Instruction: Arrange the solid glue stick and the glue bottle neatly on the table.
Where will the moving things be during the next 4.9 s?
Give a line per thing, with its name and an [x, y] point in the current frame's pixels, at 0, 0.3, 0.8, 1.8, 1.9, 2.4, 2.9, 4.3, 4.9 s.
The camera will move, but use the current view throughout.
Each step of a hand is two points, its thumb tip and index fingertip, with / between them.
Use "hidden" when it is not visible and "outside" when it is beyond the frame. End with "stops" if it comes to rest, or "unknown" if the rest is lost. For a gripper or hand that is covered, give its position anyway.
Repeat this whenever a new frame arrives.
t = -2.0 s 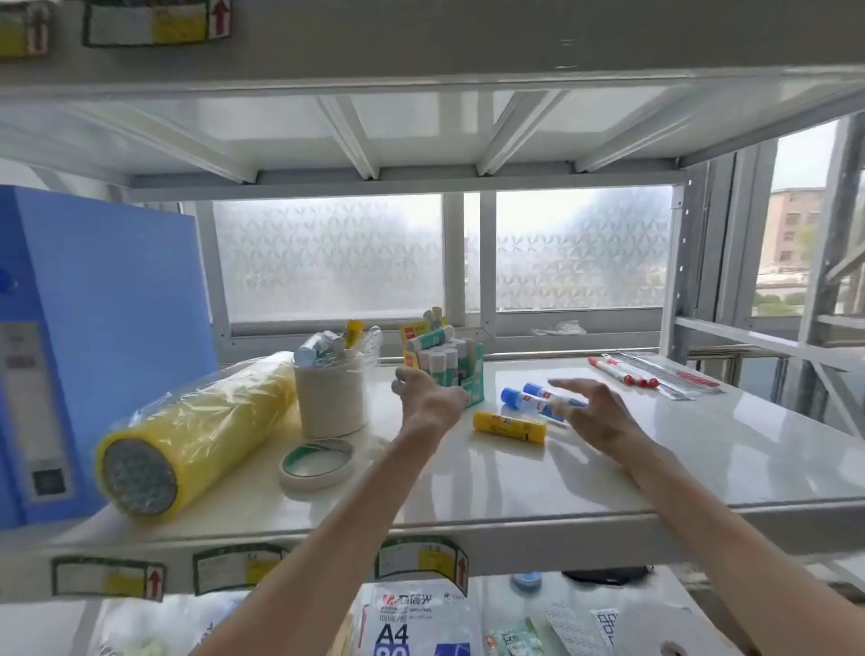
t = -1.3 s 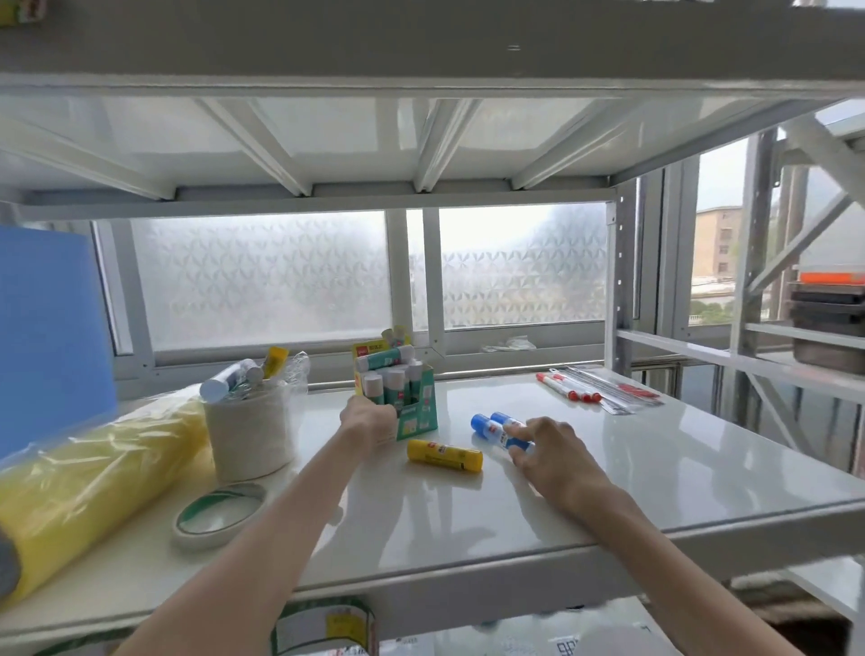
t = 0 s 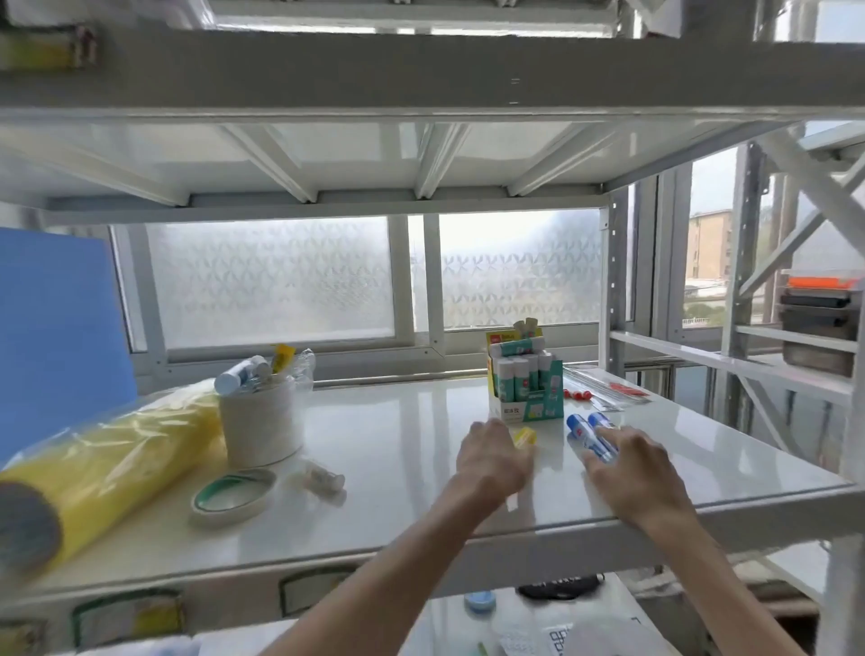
blue-capped glue bottle: [591, 441] [575, 429] [556, 445] stops
blue-capped glue bottle: [239, 375] [239, 375] [239, 375] [367, 352] [383, 350] [362, 347] stops
yellow glue stick: [523, 440] [582, 469] [503, 433] stops
yellow glue stick: [283, 358] [283, 358] [283, 358] [402, 338] [418, 336] [391, 330] stops
small white glue stick: [322, 477] [322, 477] [322, 477] [485, 442] [484, 442] [480, 443] [482, 443] [495, 444] [495, 444]
small white glue stick: [262, 371] [262, 371] [262, 371] [383, 345] [397, 344] [371, 340] stops
wrapped stack of white tape: [262, 421] [262, 421] [262, 421] [386, 393] [401, 390] [378, 388] stops
thin white tape roll: [234, 496] [234, 496] [234, 496] [234, 496] [234, 496] [253, 492] [454, 466] [442, 459] [442, 459]
long yellow packaging tape roll: [101, 473] [101, 473] [101, 473] [101, 473] [101, 473] [101, 473] [101, 473] [225, 454] [368, 441]
left hand: [532, 438]/[503, 443] [565, 438]/[562, 450] [262, 440]/[204, 448] [407, 405]/[361, 391] [425, 405]/[384, 393] [276, 468]/[245, 461] [435, 412]/[381, 407] [252, 412]/[236, 434] [376, 384]/[363, 436]
right hand: [586, 447]/[598, 428] [586, 432]/[584, 445] [428, 454]/[424, 425] [489, 451]/[482, 437] [488, 451]/[481, 432] [488, 450]/[487, 450] [493, 451]/[488, 450] [316, 465]/[311, 485] [403, 435]/[390, 466]

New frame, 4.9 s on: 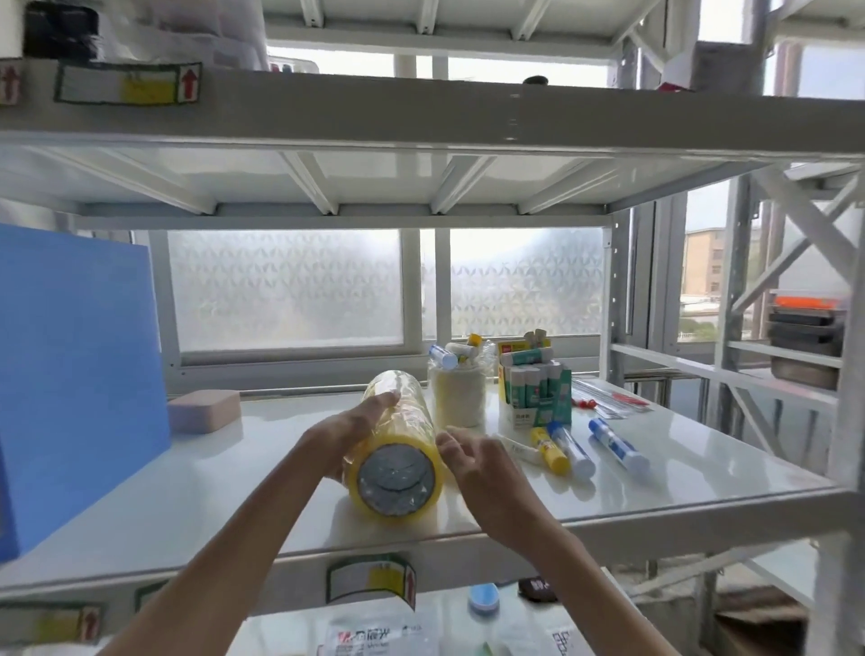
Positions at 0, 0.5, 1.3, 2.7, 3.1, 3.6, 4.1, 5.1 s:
blue-capped glue bottle: [570, 452] [572, 450] [594, 412] [603, 403] stops
blue-capped glue bottle: [618, 445] [609, 438] [636, 406] [624, 404] stops
yellow glue stick: [549, 450] [549, 450] [549, 450] [549, 450] [549, 450] [541, 443] [521, 445] [483, 411]
yellow glue stick: [474, 342] [474, 342] [474, 342] [474, 342] [474, 342] [474, 342] [474, 342] [474, 363]
long yellow packaging tape roll: [396, 441] [374, 445] stops
left hand: [407, 387]/[389, 437] [558, 427]/[556, 418] [609, 414]/[591, 408] [614, 435]/[597, 418] [616, 435]/[594, 430] [513, 446]/[525, 431] [495, 462]/[494, 441] [517, 464]/[503, 438]
right hand: [440, 434]/[427, 462] [598, 437]/[633, 462] [629, 422]/[624, 400] [619, 431]/[618, 407] [631, 433]/[619, 412] [639, 425]/[610, 412] [535, 452]/[539, 435] [469, 334]/[471, 336]

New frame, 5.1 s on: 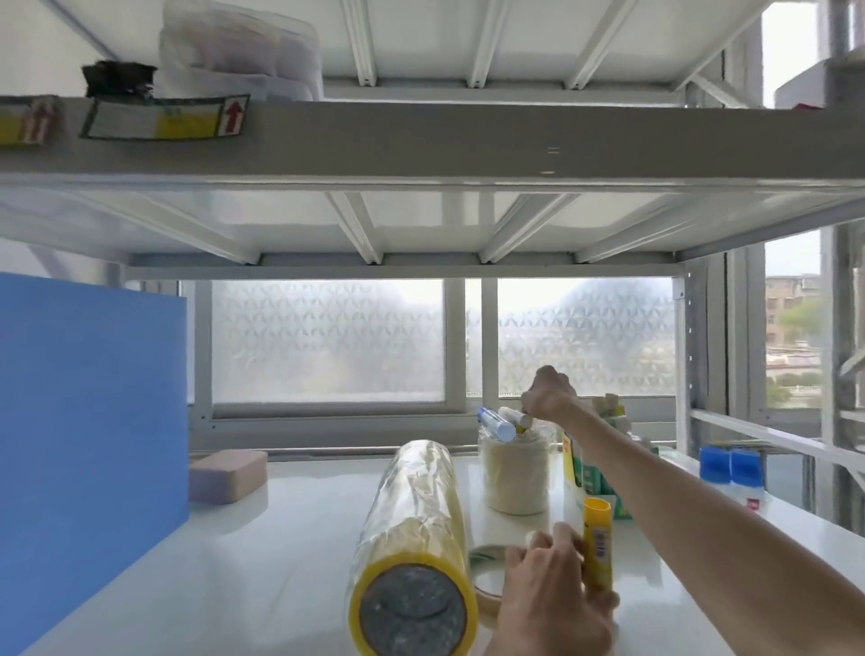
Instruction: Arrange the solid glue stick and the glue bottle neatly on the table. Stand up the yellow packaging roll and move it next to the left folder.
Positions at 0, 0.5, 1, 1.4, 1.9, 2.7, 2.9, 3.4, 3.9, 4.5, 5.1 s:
yellow glue stick: [597, 544] [594, 538] [606, 506] [592, 510] [591, 526] [589, 536] [590, 541] [587, 535] [592, 542] stops
yellow glue stick: [582, 431] [612, 446] [660, 505] [640, 494] [639, 568] [627, 555] [628, 557] [622, 552] [625, 556] [630, 548] [630, 548]
small white glue stick: [591, 551] [591, 551] [591, 551] [591, 551] [591, 551] [591, 551] [591, 551] [591, 551] [591, 551] [591, 551] [569, 556]
left hand: [610, 586]/[585, 544] [616, 575]/[588, 555] [582, 529]/[578, 509] [566, 517]/[560, 497] [604, 542]/[588, 478] [574, 568]/[581, 538] [609, 562]/[584, 541] [599, 565]/[581, 536] [584, 569]/[583, 540] [513, 564]/[521, 489] [427, 516]/[410, 477]
right hand: [529, 399]/[532, 402] [618, 407]/[623, 414] [655, 530]/[638, 507] [643, 524]/[636, 486] [618, 593]/[619, 544] [607, 613]/[610, 550] [619, 598]/[615, 555] [624, 594]/[615, 556] [623, 590]/[616, 555] [744, 568]/[701, 537] [528, 586]/[516, 559]

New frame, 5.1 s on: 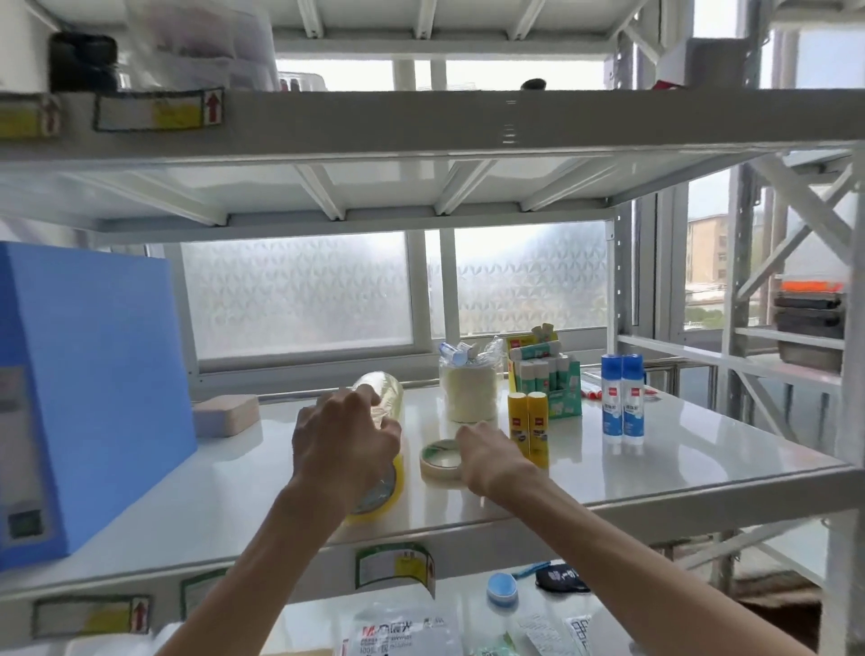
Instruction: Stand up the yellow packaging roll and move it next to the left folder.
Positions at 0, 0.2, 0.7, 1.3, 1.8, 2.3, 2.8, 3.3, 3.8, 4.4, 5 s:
blue-capped glue bottle: [453, 353] [453, 353] [453, 353] [453, 353] [453, 353] [453, 353] [453, 353] [453, 353] [453, 353] [453, 353] [447, 325]
small white glue stick: [487, 444] [488, 443] [491, 439] [543, 432] [612, 425] [619, 431] [615, 438] stops
small white glue stick: hidden hidden hidden [462, 322] [583, 419] [596, 431] stops
left hand: [392, 408]/[379, 386] [421, 363]/[421, 353] [488, 344]/[468, 354] [457, 314]/[455, 314] [586, 427]/[594, 425] [598, 454]/[603, 445] [603, 451]/[602, 442] [598, 456]/[596, 439] [596, 453]/[593, 439] [467, 307]/[469, 315] [457, 317]/[443, 325]
right hand: [472, 458]/[464, 444] [472, 446]/[463, 434] [473, 459]/[475, 454] [548, 419]/[547, 415] [606, 456]/[603, 440] [611, 465]/[617, 440] [606, 466]/[608, 439] [598, 460]/[604, 435] [594, 457]/[599, 441] [602, 467]/[608, 429] [809, 555]/[764, 487]

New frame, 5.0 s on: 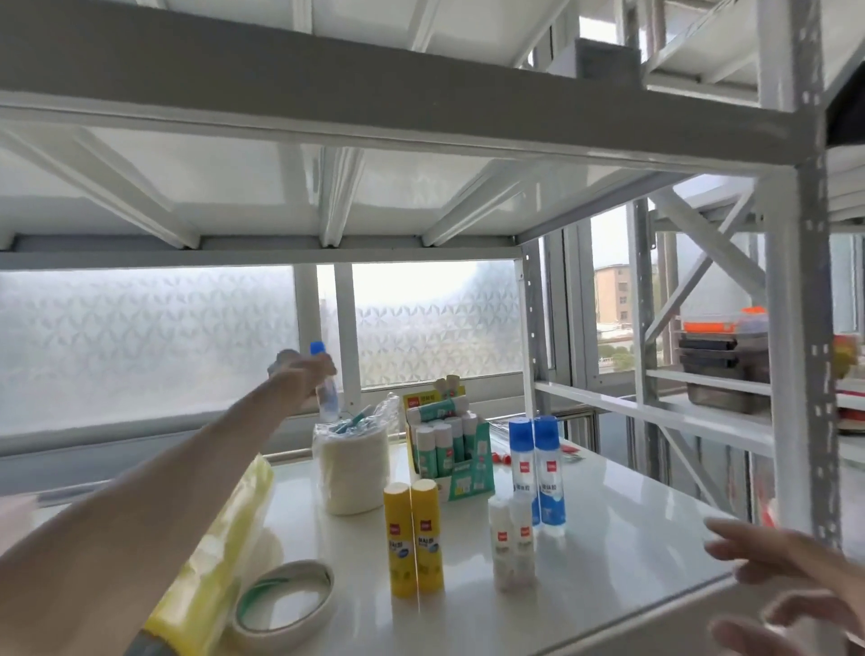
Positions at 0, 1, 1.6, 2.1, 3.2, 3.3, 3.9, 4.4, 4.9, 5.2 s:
blue-capped glue bottle: [324, 381] [679, 459] hidden hidden [579, 473] stops
green and white glue stick: [357, 419] [357, 419] [357, 419] [357, 419] [363, 337] [366, 346] [369, 348] [393, 368] [420, 404] [418, 449]
green and white glue stick: [437, 410] [437, 410] [437, 410] [437, 410] [432, 410] [431, 411] [468, 410] [443, 402] [451, 374] [468, 407]
left hand: [336, 371]/[320, 381] [568, 407]/[585, 374] unknown
right hand: outside/[738, 646] [656, 498]/[661, 487] unknown

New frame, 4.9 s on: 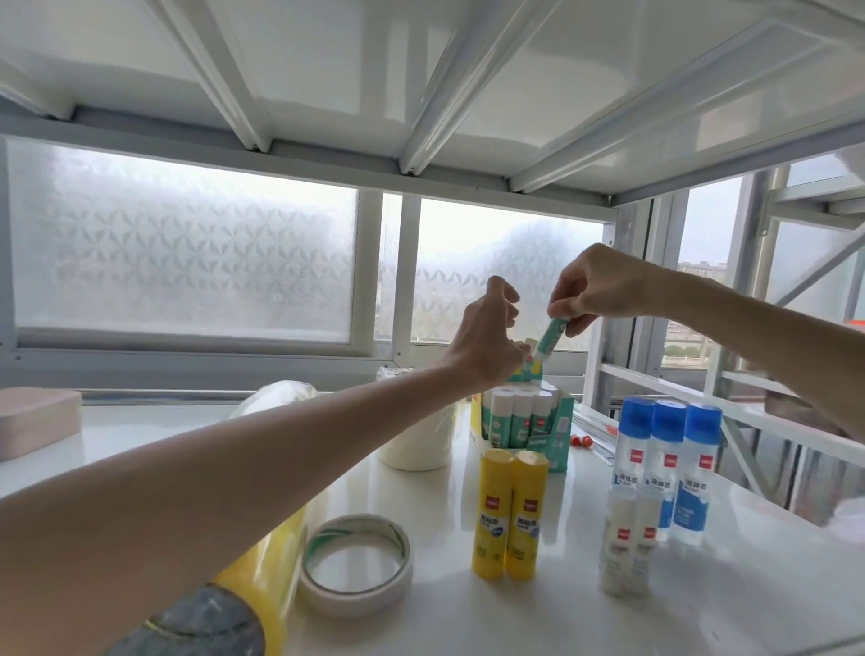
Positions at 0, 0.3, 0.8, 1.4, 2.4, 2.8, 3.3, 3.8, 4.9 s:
green and white glue stick: [518, 363] [501, 414] hidden hidden hidden hidden hidden hidden hidden
green and white glue stick: [551, 335] [561, 376] [552, 397] hidden hidden hidden hidden hidden hidden
long yellow packaging tape roll: [246, 555] [246, 555] [246, 555] [246, 555] [170, 577] [160, 591] [143, 446] [174, 433] [180, 427]
left hand: [527, 352]/[517, 305] [497, 394]/[526, 384] [498, 408]/[537, 391] [461, 331]/[478, 318] [188, 473]/[209, 519] [218, 452]/[241, 509] [108, 612]/[152, 394] [190, 609]/[219, 500] [213, 579]/[195, 503]
right hand: [553, 315]/[554, 314] [557, 351]/[559, 353] [554, 387]/[551, 376] [557, 335]/[550, 339] [401, 515]/[384, 491] [218, 476]/[228, 548] [165, 564]/[244, 485] [202, 625]/[266, 451] [212, 594]/[235, 518]

